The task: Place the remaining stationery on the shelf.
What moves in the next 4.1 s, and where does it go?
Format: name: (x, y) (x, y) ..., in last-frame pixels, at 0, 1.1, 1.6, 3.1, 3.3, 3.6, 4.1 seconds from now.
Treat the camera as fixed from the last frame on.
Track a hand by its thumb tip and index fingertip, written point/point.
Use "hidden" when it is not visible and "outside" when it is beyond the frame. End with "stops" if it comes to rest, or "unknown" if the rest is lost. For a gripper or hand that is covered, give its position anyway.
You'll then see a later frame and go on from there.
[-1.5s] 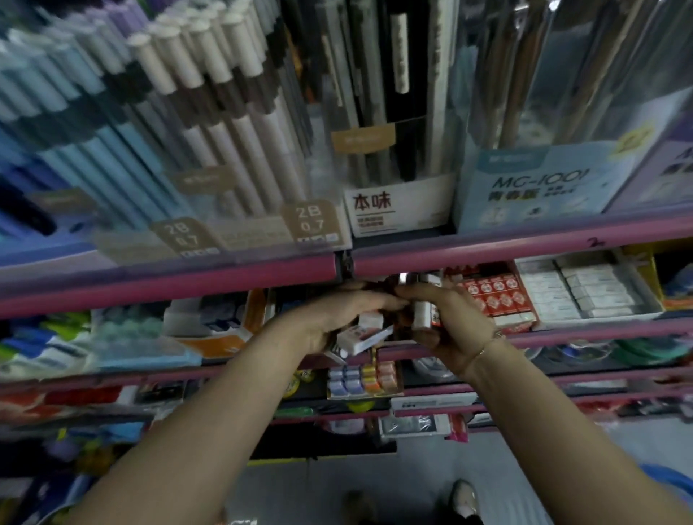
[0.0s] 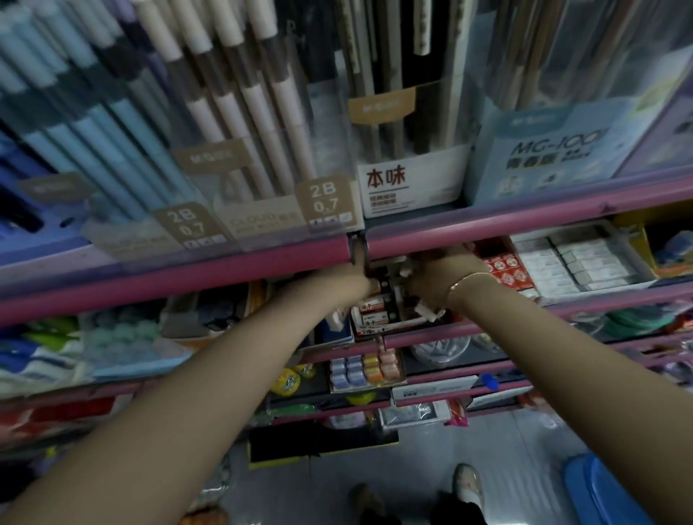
bunch of white sleeved erasers: (339, 318) (332, 312) (363, 295) hidden hidden (370, 296) (366, 307)
bunch of white sleeved erasers: (424, 308) (419, 287) (396, 315) hidden hidden (419, 288) (418, 293)
left hand: (375, 277)/(362, 275) (370, 289)/(364, 286) (358, 294)/(358, 277) unknown
right hand: (403, 275)/(403, 274) (383, 275)/(393, 263) (370, 279)/(385, 265) unknown

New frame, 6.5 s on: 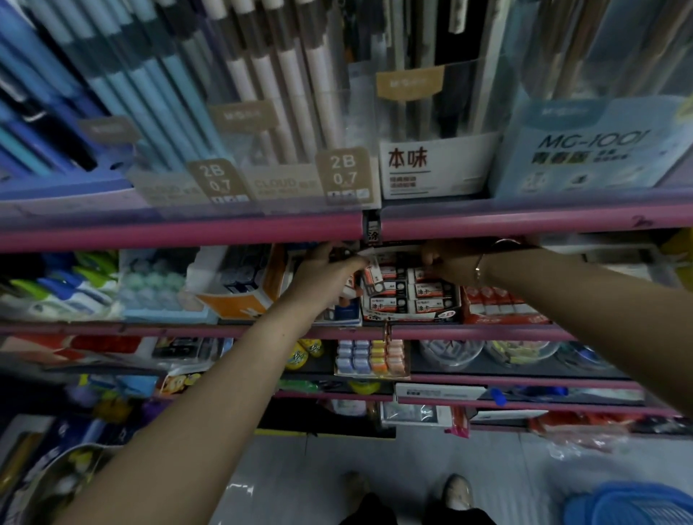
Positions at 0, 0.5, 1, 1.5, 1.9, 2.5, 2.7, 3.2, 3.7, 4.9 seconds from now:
bunch of white sleeved erasers: (362, 278) (375, 279) (365, 283) (363, 294) (348, 279) (348, 274) (369, 264) (346, 262) (367, 280) (399, 281)
left hand: (368, 255)/(360, 248) (382, 246)/(384, 254) (375, 232)/(355, 239) (375, 253)/(377, 265) (361, 229)/(360, 248) (338, 237)/(346, 243) (352, 242)/(372, 244) (336, 236)/(327, 239) (391, 244)/(379, 243) (391, 289)/(403, 257)

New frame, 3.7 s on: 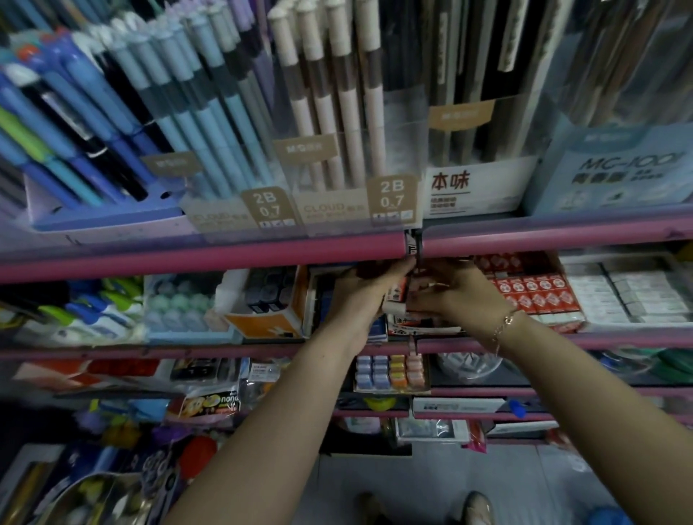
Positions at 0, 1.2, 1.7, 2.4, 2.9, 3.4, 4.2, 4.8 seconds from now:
bunch of white sleeved erasers: (396, 296) (414, 298) stops
left hand: (418, 260)/(404, 259) (416, 303)/(424, 272) outside outside outside outside outside outside
right hand: (405, 303)/(401, 278) (447, 311)/(443, 307) outside outside outside outside outside outside

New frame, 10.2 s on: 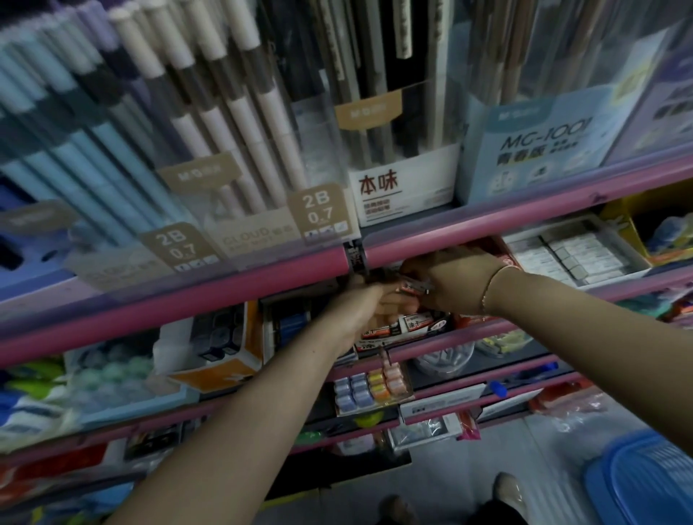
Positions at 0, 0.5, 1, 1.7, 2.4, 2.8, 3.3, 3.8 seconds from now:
left hand: (396, 283)/(396, 284) (401, 287)/(386, 271) (428, 295)/(416, 287) (408, 306)/(404, 297) (397, 331)/(390, 303) (390, 335)/(388, 301) (397, 343)/(378, 271) (407, 330)/(381, 274)
right hand: (410, 296)/(392, 269) (410, 276)/(409, 265) (417, 248)/(413, 258) (461, 282)/(457, 276) (437, 317)/(430, 317) (427, 310)/(406, 303) (404, 330)/(392, 284) (402, 330)/(381, 275)

